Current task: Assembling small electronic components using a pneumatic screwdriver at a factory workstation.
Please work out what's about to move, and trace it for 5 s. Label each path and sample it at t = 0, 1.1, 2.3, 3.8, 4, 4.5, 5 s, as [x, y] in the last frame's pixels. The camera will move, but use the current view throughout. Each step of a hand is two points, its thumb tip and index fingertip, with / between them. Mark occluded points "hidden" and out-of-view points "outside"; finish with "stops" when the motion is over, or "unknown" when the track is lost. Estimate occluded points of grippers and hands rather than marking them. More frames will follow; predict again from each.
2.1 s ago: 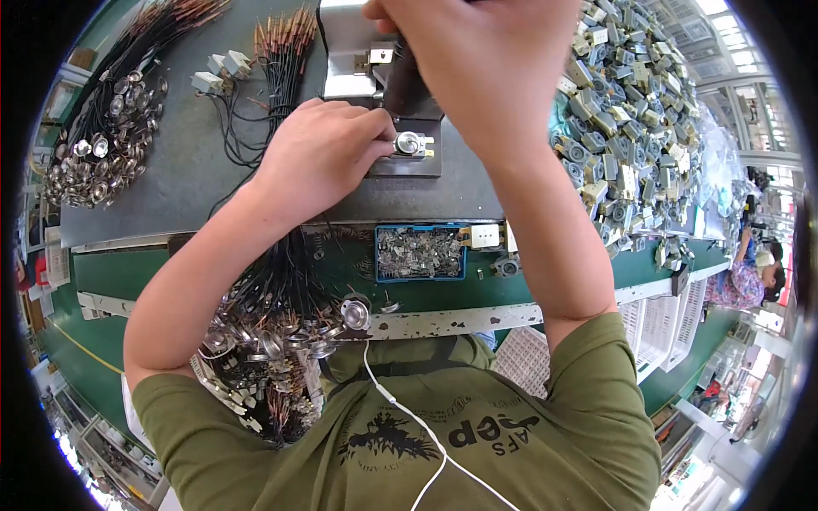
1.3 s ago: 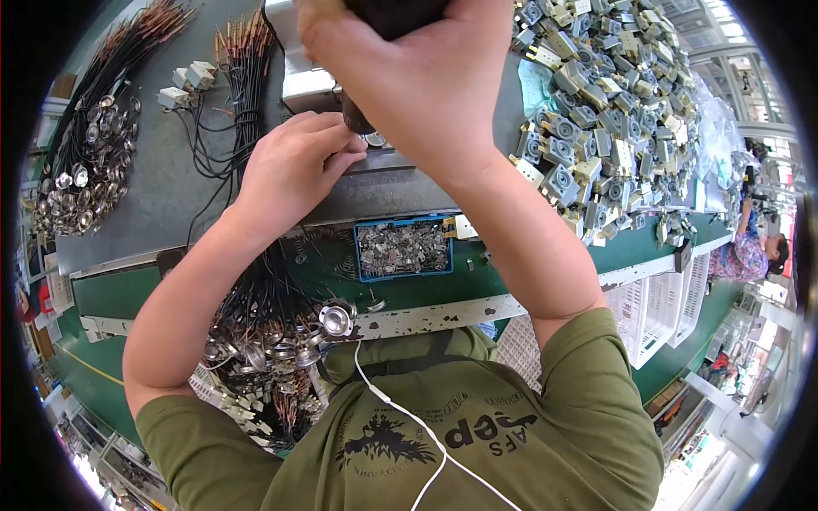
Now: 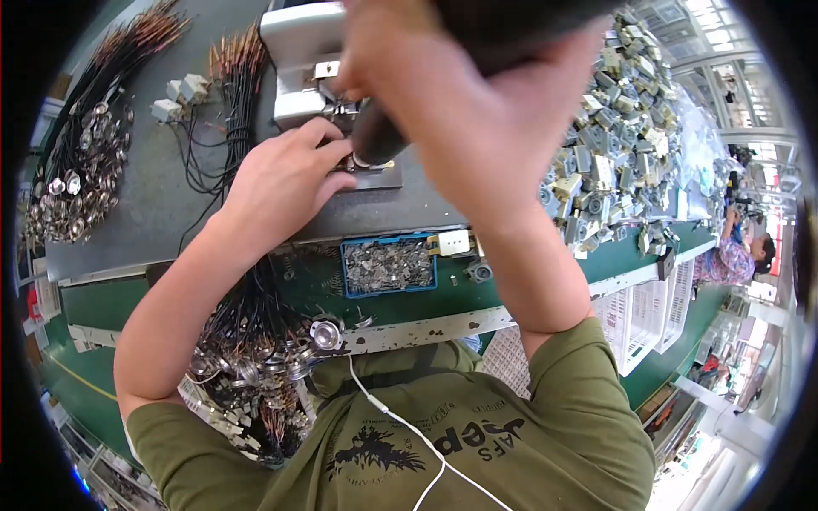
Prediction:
black pneumatic screwdriver: [467, 45] [396, 26] stops
gray thermostat housing with metal disc and wire: [364, 161] [166, 156] stops
gray thermostat housing with brass terminals: hidden [516, 119] [364, 157] hidden hidden [367, 155] [367, 155]
small coil spring: hidden hidden [297, 165] [288, 130] [284, 118] hidden hidden
left hand: [348, 173]/[349, 146] [270, 137]/[269, 120] [281, 176]/[288, 157] [281, 157]/[273, 130] [274, 141]/[265, 119] [199, 143]/[202, 125] [220, 160]/[227, 140]
right hand: [320, 27]/outside [522, 141]/[525, 89] [369, 176]/[353, 141] [317, 126]/[302, 127] [296, 145]/[290, 124] [251, 264]/[223, 262] [368, 232]/[376, 124]

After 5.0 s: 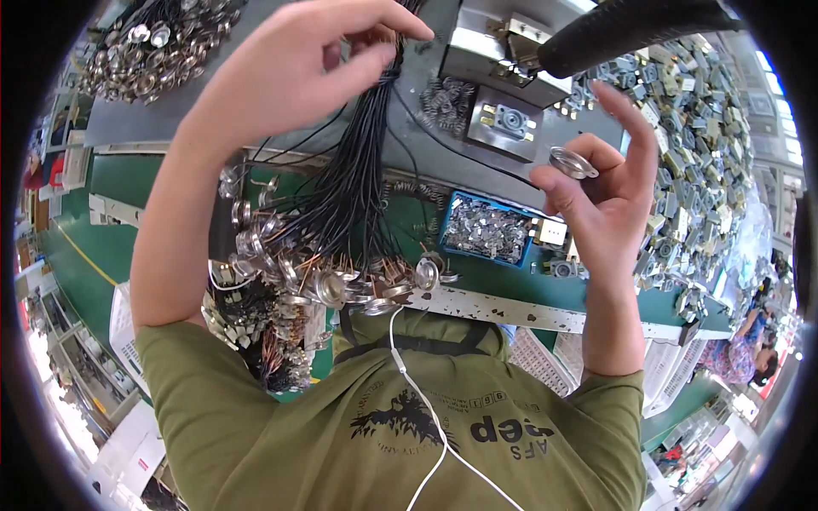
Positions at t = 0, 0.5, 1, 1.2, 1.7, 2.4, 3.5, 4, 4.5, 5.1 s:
black pneumatic screwdriver: [626, 28] [626, 28] [626, 28] [626, 28] [626, 28] [626, 28] [626, 28] [582, 55] [679, 51] [604, 12]
round metal disc on black wire: [573, 162] hidden hidden hidden hidden [567, 146] [533, 109] [504, 117] stops
left hand: [393, 55]/[406, 41] [501, 114]/[516, 108] [497, 117]/[503, 109] [505, 118]/[507, 105] [440, 173]/[457, 166] [492, 163]/[509, 154] [496, 128]/[530, 102] [488, 124]/[500, 103] stops
right hand: [518, 188]/[568, 99] [501, 227]/[518, 207] [494, 233]/[504, 220] [496, 235]/[508, 223] [519, 215]/[504, 184] [583, 157]/[571, 119] [629, 153]/[629, 120] unknown

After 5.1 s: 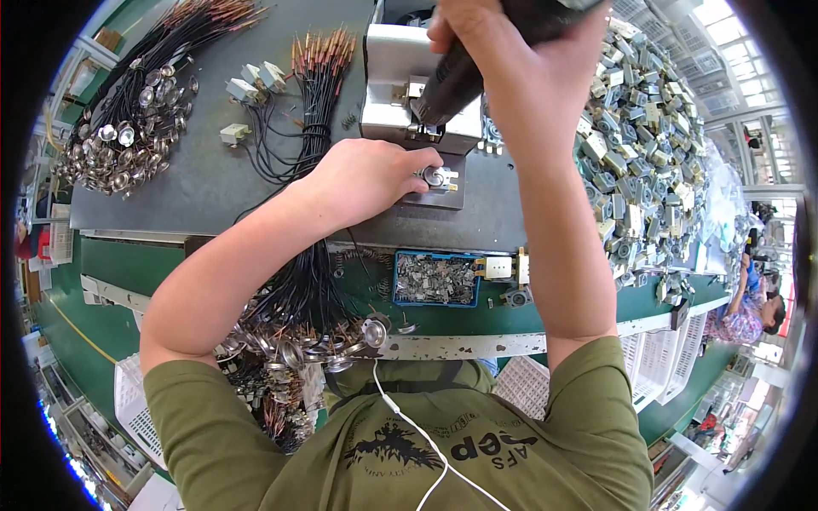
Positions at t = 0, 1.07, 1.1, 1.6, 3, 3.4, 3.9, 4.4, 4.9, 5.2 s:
black pneumatic screwdriver: [476, 61] [467, 58] [470, 56] [461, 72] [514, 133] [485, 144] [533, 158] [579, 111] [487, 78] [437, 83]
left hand: [422, 188]/[431, 163] [424, 187]/[433, 164] [424, 187]/[434, 164] [424, 188]/[435, 164] [424, 186]/[433, 162] [422, 184]/[432, 162] [424, 188]/[441, 164] [437, 291]/[441, 285] [444, 292]/[446, 285] [441, 290]/[442, 279]
right hand: outside outside outside outside [524, 58]/[556, 40] [455, 66]/[547, 26] [549, 99]/[623, 77] [640, 75]/[670, 72] outside outside

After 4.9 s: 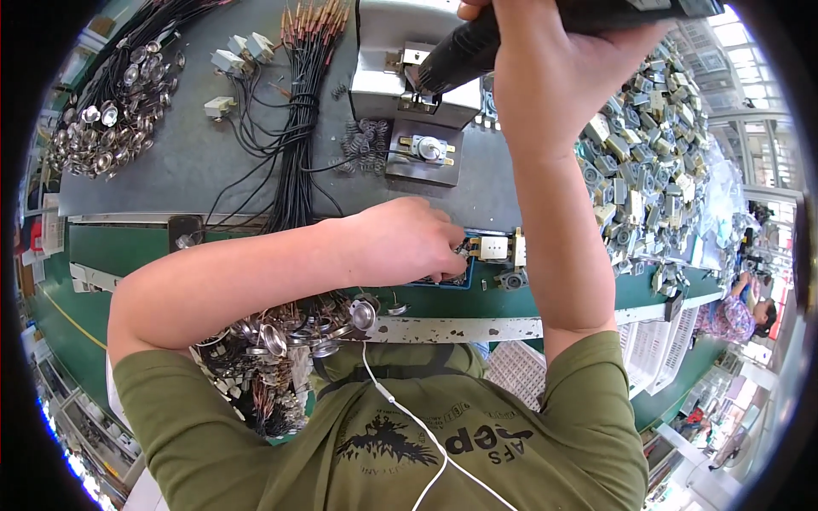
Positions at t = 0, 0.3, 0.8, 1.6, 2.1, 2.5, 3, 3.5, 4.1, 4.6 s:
black pneumatic screwdriver: [486, 41] [430, 45] [438, 52] [464, 39] [424, 70] [475, 96] [480, 46] [469, 37] [449, 45] [456, 97]
left hand: [434, 271]/[437, 264] [431, 270]/[433, 257] [408, 194]/[407, 180] [388, 154]/[390, 145] [399, 153]/[393, 142] [405, 161]/[401, 152] [403, 161]/[400, 152] stops

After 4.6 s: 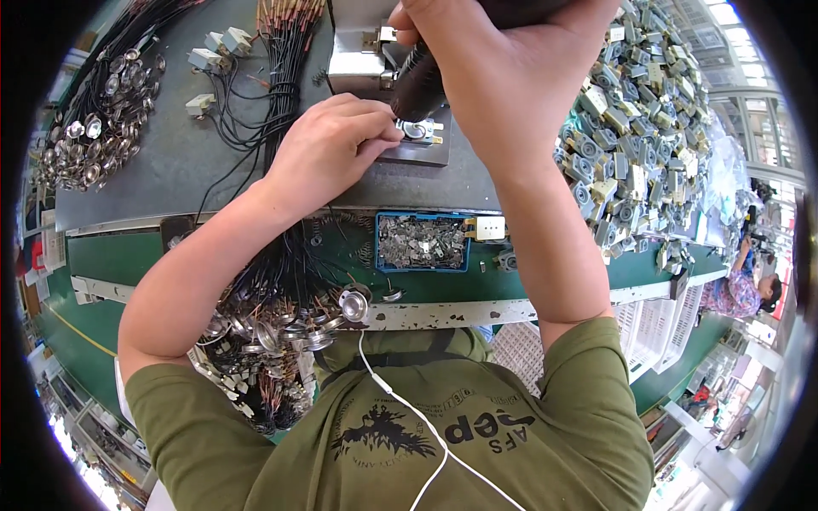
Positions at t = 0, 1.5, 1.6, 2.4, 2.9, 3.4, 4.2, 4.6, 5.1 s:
black pneumatic screwdriver: [428, 70] [555, 52] [556, 30] [475, 32] stops
gray thermostat housing with brass terminals: [417, 130] [415, 155] [413, 156] [199, 105] stops
round metal disc on black wire: [414, 129] [410, 151] [409, 153] hidden hidden hidden hidden hidden hidden
left hand: [383, 143]/[384, 134] [389, 169]/[413, 142] [383, 166]/[408, 138] [319, 61]/[328, 51] [263, 62]/[266, 43] [272, 116]/[274, 98] [336, 114]/[342, 94] [402, 133]/[403, 122] [410, 134]/[410, 123]
right hand: outside outside outside [502, 136]/[496, 109] [429, 156]/[424, 134] [429, 145]/[416, 124] [424, 217]/[405, 194] [423, 222]/[419, 202] [425, 232]/[421, 208]

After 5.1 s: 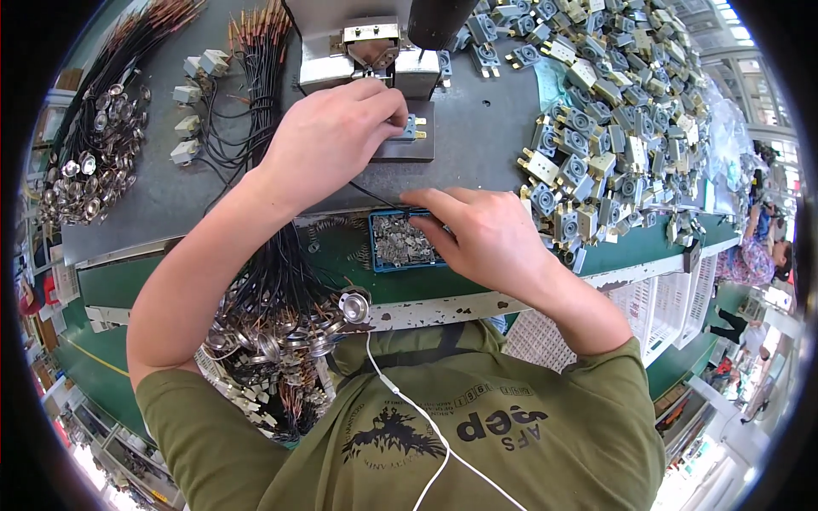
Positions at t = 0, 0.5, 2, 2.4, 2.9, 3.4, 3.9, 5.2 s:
black pneumatic screwdriver: [441, 19] [441, 19] [441, 19] [441, 19] [441, 19] [441, 19] [441, 19] outside
round metal disc on black wire: hidden hidden [424, 173] [417, 108] [396, 159] [418, 150] [404, 213] [400, 123]
left hand: [396, 129]/[395, 118] [355, 187]/[363, 175] [354, 186]/[356, 166] [351, 205]/[355, 197] [317, 173]/[335, 155] [372, 185]/[350, 175] [375, 223]/[393, 197] [389, 140]/[399, 112]
right hand: [422, 226]/[415, 203] [426, 207]/[414, 175] [423, 152]/[405, 145] [420, 117]/[406, 114] [400, 149]/[387, 146] [418, 169]/[407, 128] [434, 159]/[428, 106] unknown

